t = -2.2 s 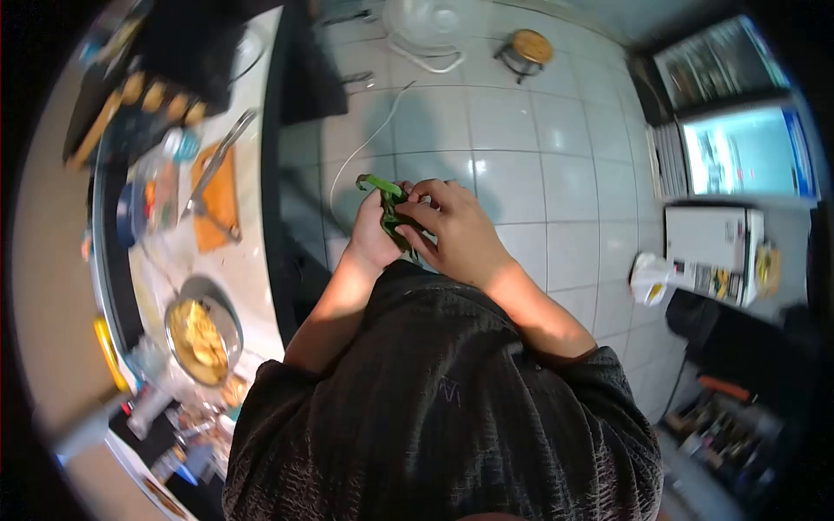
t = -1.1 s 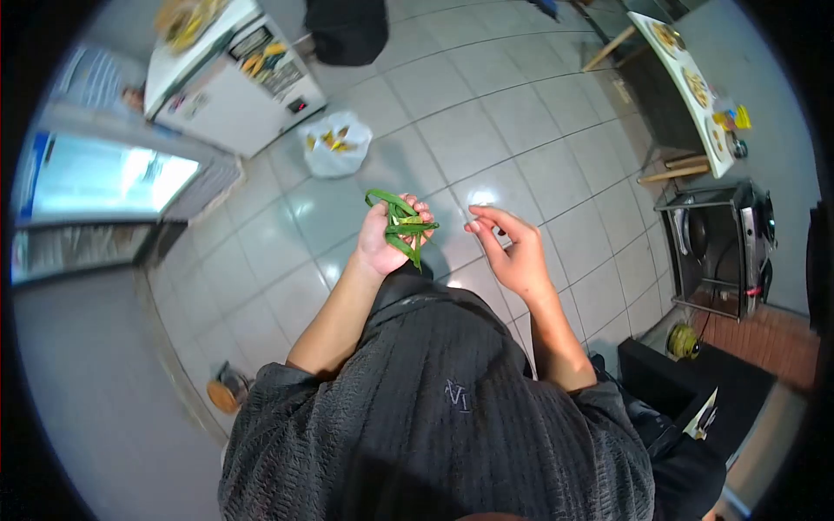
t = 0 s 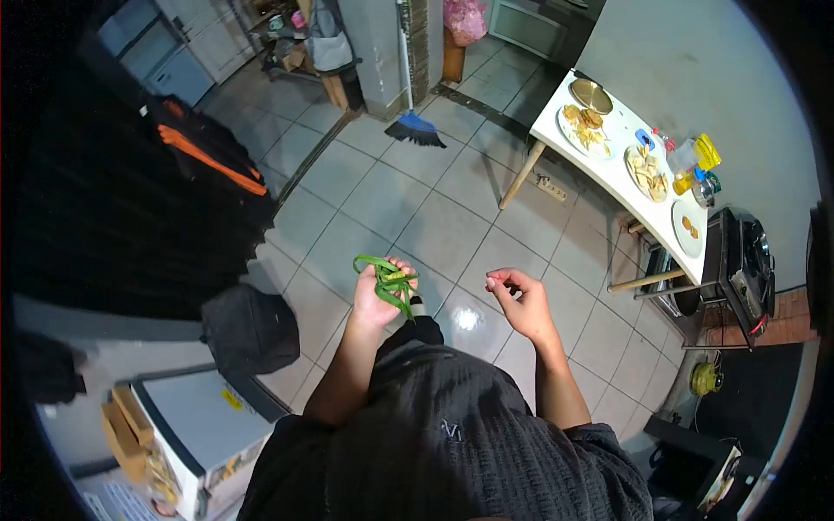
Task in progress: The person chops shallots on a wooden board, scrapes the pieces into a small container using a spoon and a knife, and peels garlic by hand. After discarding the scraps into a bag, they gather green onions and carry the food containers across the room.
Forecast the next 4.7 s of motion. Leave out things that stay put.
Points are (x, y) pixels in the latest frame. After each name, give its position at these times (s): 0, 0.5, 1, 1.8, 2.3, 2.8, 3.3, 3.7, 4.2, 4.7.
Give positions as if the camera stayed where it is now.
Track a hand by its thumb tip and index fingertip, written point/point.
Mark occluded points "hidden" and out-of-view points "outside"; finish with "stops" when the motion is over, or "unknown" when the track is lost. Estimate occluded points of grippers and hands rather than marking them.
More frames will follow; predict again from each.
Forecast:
bunch of green onion scraps: (390, 281) (416, 75) (438, 14) outside (444, 3) outside hidden hidden hidden hidden
left hand: (383, 252)/(388, 258) (410, 66)/(415, 66) (432, 10)/(438, 8) outside (447, 4)/(451, 7) outside (398, 4)/(403, 8) (384, 74)/(386, 80) (387, 172)/(390, 162) (419, 420)/(417, 407)
right hand: (491, 279)/(490, 275) (515, 103)/(515, 105) (501, 17)/(501, 20) (519, 1)/(518, 4) outside/(510, 1) outside outside (356, 33)/(355, 32) (264, 140)/(262, 144) (237, 358)/(241, 358)

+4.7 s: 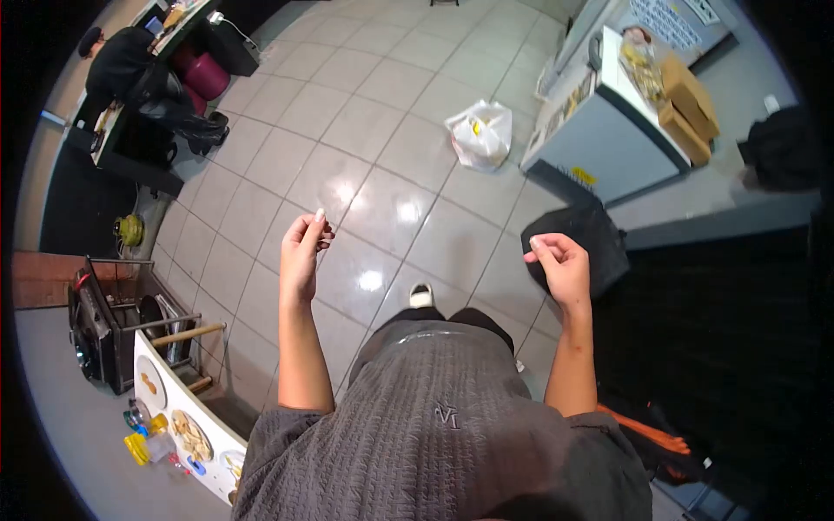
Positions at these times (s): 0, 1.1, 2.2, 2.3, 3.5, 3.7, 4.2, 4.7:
left hand: (320, 210)/(325, 222) outside outside outside outside stops
right hand: (535, 237)/(532, 236) outside outside outside outside outside outside outside

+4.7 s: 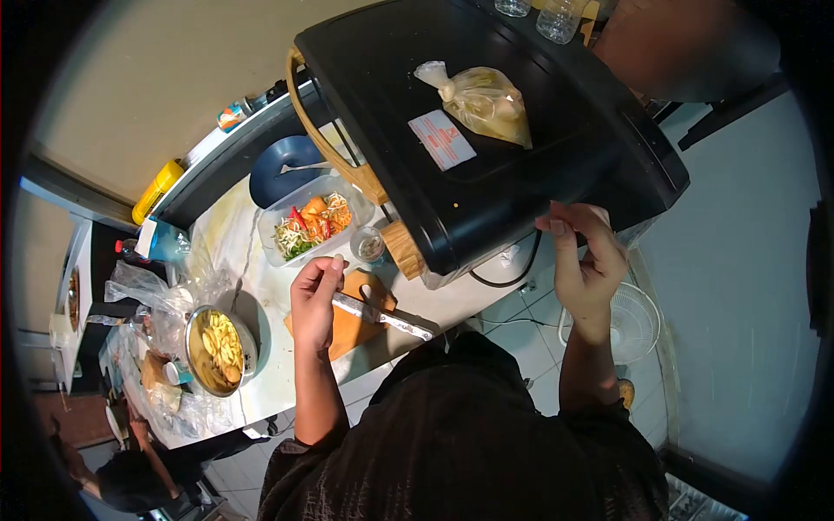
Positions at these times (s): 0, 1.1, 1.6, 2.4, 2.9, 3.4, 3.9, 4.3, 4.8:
left hand: (337, 257)/(345, 266) (331, 235)/(338, 236) (334, 218)/(345, 225) (331, 239)/(344, 238) (333, 231)/(347, 229) (339, 241)/(351, 238) (342, 254)/(354, 254) (313, 288)/(310, 283) (226, 342)/(239, 343)
right hand: (552, 216)/(550, 209) (563, 180)/(579, 165) (569, 164)/(573, 156) (575, 170)/(578, 158) (580, 167)/(582, 157) (587, 178)/(592, 166) (587, 189)/(591, 178) (529, 217)/(536, 207) (353, 292)/(335, 284)

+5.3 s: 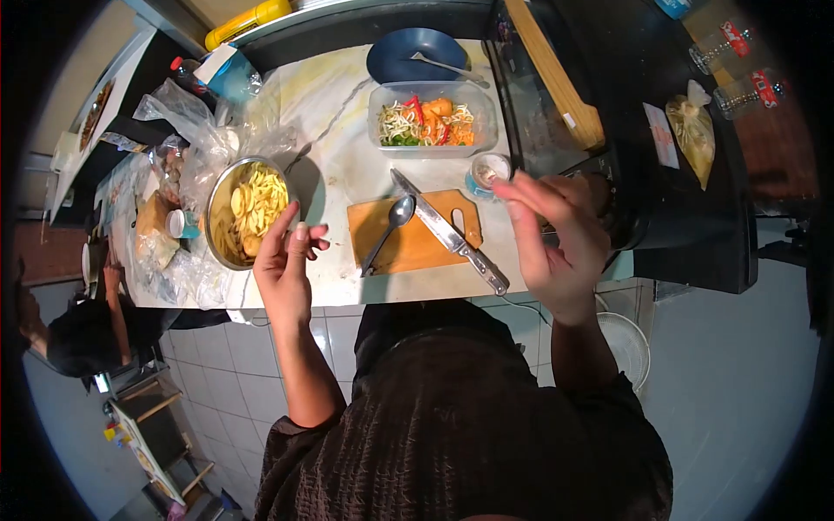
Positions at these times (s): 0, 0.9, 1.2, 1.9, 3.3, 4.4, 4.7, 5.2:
clear rectangular container of vegetables: (430, 121) (430, 121) (419, 109) (435, 109) (492, 355) (507, 293) (502, 311) (526, 356)
small clear cup of chopped shallots: (489, 175) (489, 175) (489, 175) (491, 163) (459, 438) (467, 335) (468, 354) (495, 395)
left hand: (296, 218)/(305, 207) (235, 214)/(239, 202) (283, 191)/(288, 183) (377, 118)/(380, 133) (506, 299)/(495, 293) (535, 272)/(525, 268) (536, 282)/(527, 278) (546, 339)/(540, 334)
right hand: (508, 205)/(504, 195) (426, 151)/(440, 136) (418, 151)/(444, 130) (472, 169)/(509, 147) (460, 416)/(475, 444) (474, 323)/(469, 354) (478, 333)/(474, 362) (495, 388)/(493, 412)

